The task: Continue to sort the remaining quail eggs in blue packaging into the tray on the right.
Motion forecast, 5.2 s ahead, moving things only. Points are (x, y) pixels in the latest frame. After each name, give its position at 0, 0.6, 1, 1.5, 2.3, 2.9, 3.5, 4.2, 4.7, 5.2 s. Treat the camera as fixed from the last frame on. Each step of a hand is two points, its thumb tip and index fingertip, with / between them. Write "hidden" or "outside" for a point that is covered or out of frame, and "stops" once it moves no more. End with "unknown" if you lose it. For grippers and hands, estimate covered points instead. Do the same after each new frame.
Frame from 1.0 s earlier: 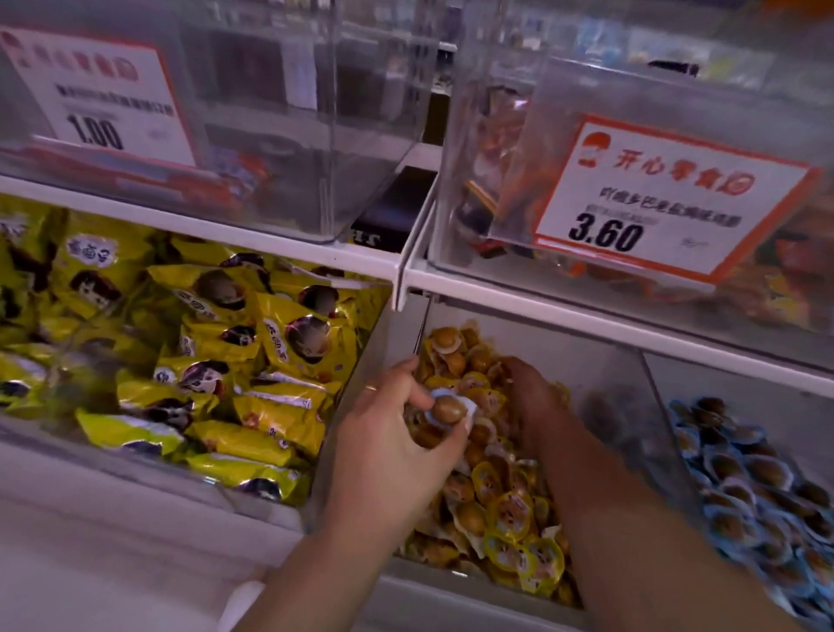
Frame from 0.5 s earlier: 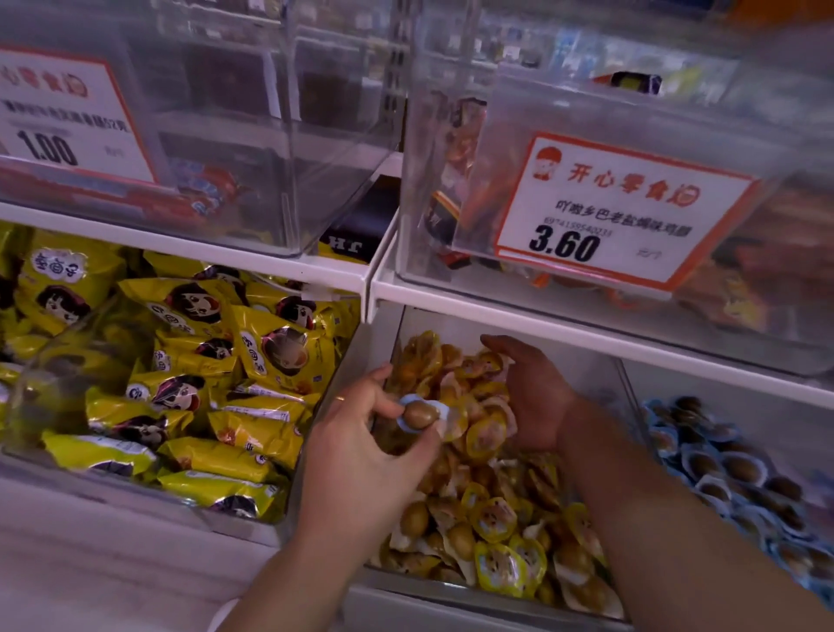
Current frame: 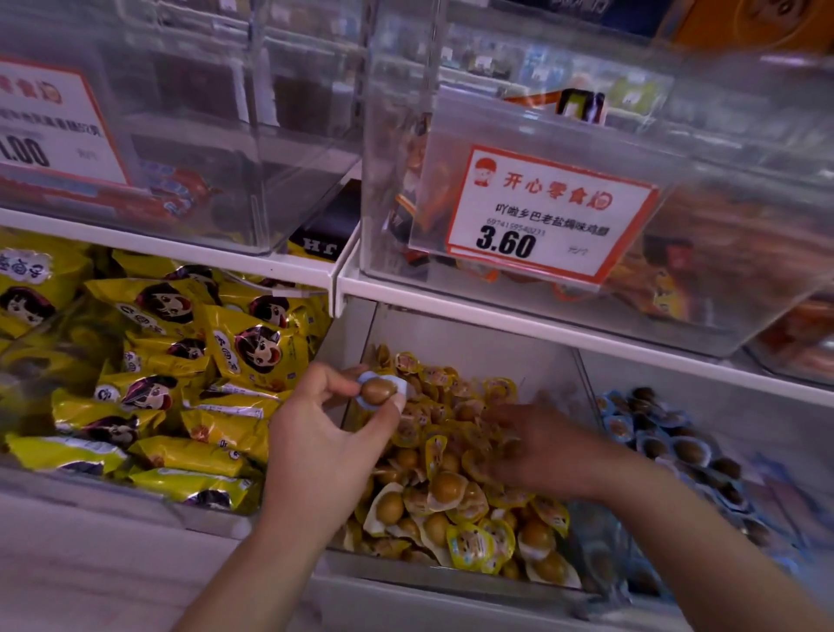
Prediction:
quail egg in blue packaging: (379, 391) (356, 383) (355, 382) (354, 384) (357, 377) (356, 381) (357, 384) (357, 383) (360, 383) (494, 491)
pile of yellow-packaged quail eggs: (456, 469) (450, 469) (462, 439) (448, 470) (455, 499) (445, 476) (459, 424) (440, 456) (439, 453) (486, 425)
left hand: (403, 402)/(366, 391) (382, 380)/(379, 364) (378, 376)/(378, 360) (376, 379)/(374, 360) (379, 371)/(379, 359) (379, 376)/(380, 361) (382, 377)/(382, 363) (382, 379)/(381, 364) (385, 378)/(382, 360) (506, 500)/(481, 409)
right hand: (477, 461)/(471, 432) (472, 414)/(474, 386) (345, 464)/(340, 434) (464, 439)/(465, 413) (389, 457)/(382, 419) (397, 417)/(389, 377) (394, 536)/(378, 435) (434, 541)/(456, 415) (449, 422)/(484, 385) (528, 502)/(523, 440)

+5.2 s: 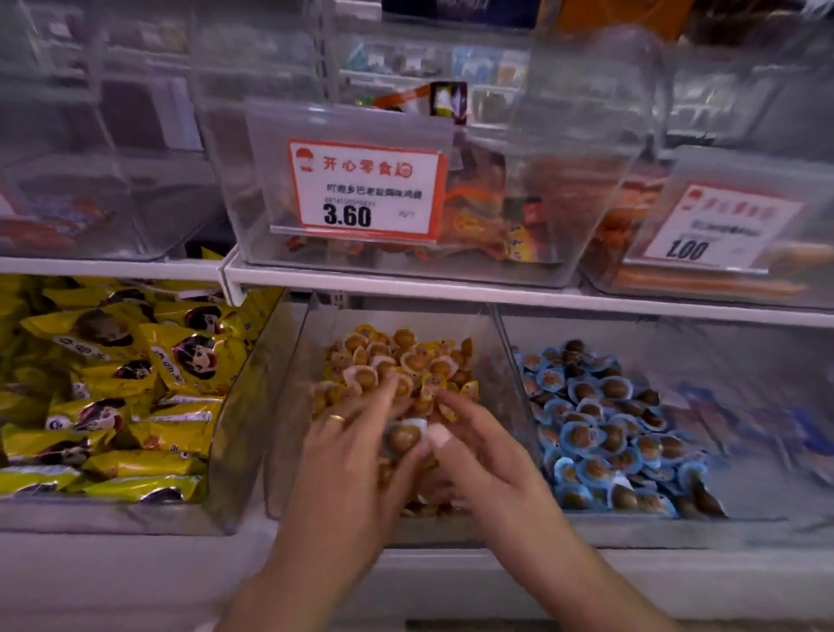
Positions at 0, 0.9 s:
pile of yellow-packaged quail eggs: (397, 384) (419, 420)
left hand: (418, 445)/(394, 373) (466, 428)/(452, 370)
right hand: (425, 437)/(426, 390) (558, 415)/(566, 384)

